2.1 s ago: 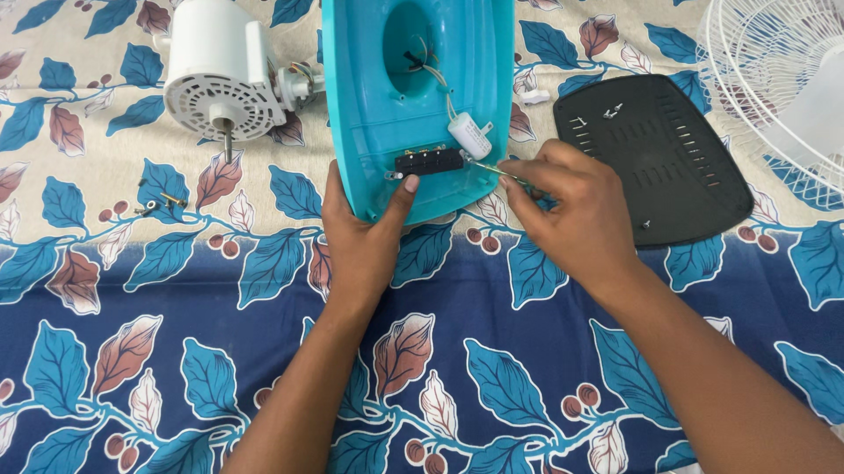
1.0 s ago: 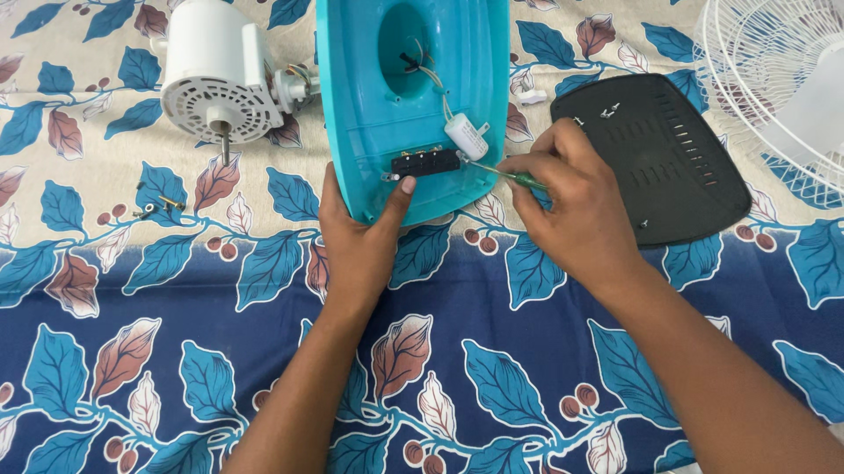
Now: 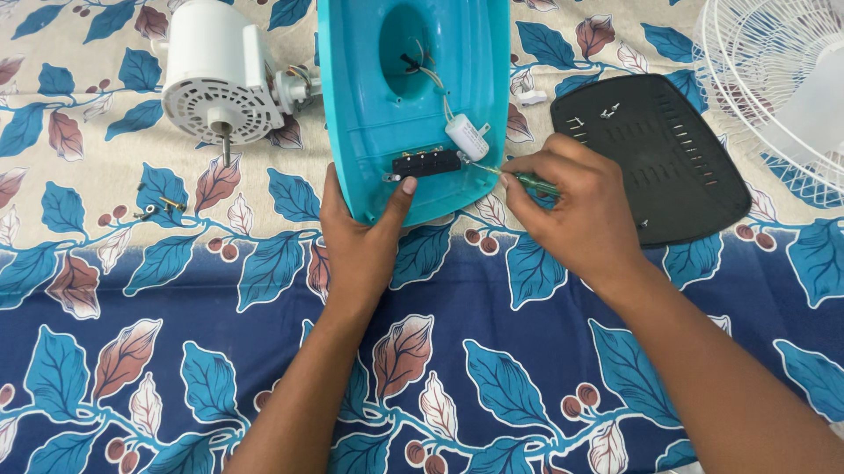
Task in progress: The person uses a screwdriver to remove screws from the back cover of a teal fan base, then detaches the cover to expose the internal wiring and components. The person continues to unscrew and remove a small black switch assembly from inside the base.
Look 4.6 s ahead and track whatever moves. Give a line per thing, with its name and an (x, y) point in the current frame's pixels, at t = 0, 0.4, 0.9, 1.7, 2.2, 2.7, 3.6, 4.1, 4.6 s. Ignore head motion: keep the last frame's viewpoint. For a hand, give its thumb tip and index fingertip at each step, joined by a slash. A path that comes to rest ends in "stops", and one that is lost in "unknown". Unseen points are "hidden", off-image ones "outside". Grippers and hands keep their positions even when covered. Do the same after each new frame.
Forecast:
green-handled screwdriver: (510, 176) (511, 175) (509, 177) (503, 172) (485, 216) (485, 208) (646, 145) (649, 185) (567, 151)
right hand: (508, 184)/(506, 167) (512, 184)/(508, 166) (510, 189)/(500, 167) (501, 173)/(507, 166) (470, 231)/(471, 186) (479, 219)/(467, 194) (621, 170)/(628, 154) (641, 223)/(638, 206) (548, 169)/(538, 136)

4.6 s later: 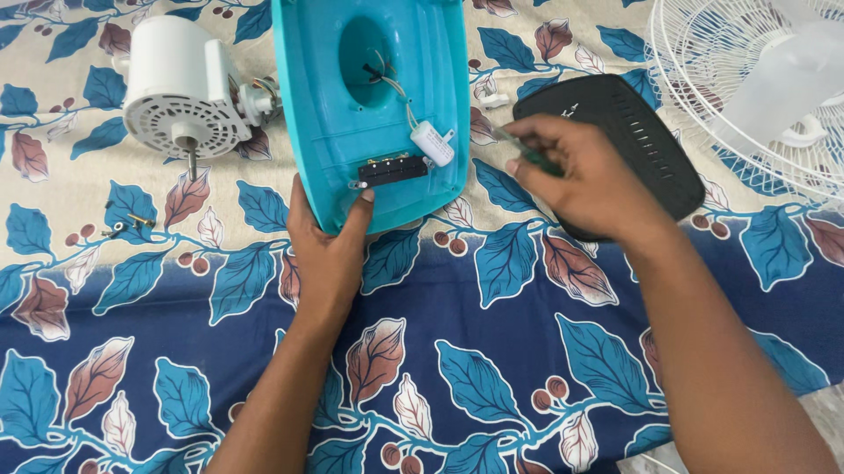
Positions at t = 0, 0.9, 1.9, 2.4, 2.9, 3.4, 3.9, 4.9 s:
teal fan base: (376, 113) (377, 107) (371, 103) (379, 108) (378, 109) (406, 115) (428, 123) (443, 127)
green-handled screwdriver: (527, 153) (434, 199) (435, 196) (427, 194) (457, 204) (503, 152) (515, 158) (546, 135)
black switch assembly: (393, 170) (393, 170) (400, 162) (396, 163) (396, 187) (427, 206) stops
white capacitor with wires: (433, 144) (433, 144) (433, 144) (433, 144) (433, 144) (451, 152) (485, 145) (487, 163)
left hand: (367, 192)/(342, 166) (332, 189)/(339, 172) (340, 185)/(349, 163) (339, 184)/(353, 164) (332, 184)/(351, 165) (350, 187)/(365, 170) (366, 198)/(360, 161) (376, 198)/(381, 174)
right hand: (511, 172)/(500, 140) (446, 209)/(419, 210) (444, 197)/(420, 207) (436, 200)/(415, 204) (439, 211)/(437, 230) (472, 168)/(478, 147) (478, 158)/(487, 140) (510, 142)/(520, 111)

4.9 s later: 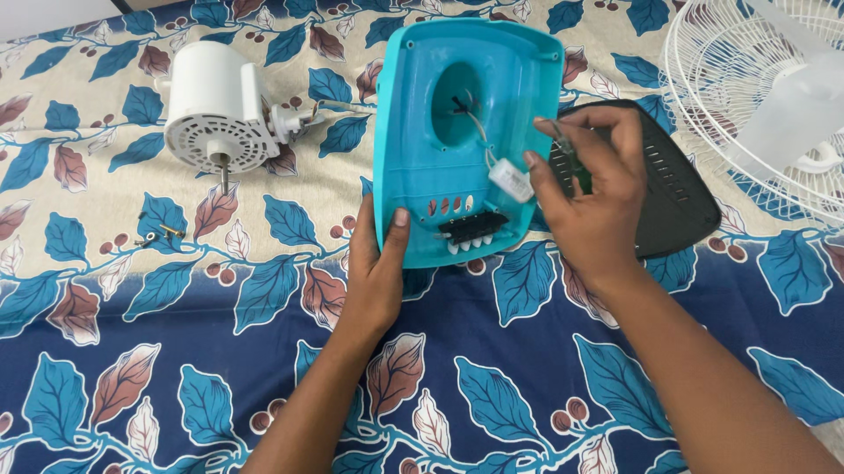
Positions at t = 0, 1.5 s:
green-handled screwdriver: (570, 155) (483, 212)
left hand: (401, 211)/(403, 187) (375, 215)/(362, 175)
right hand: (533, 161)/(545, 132) (461, 249)/(476, 209)

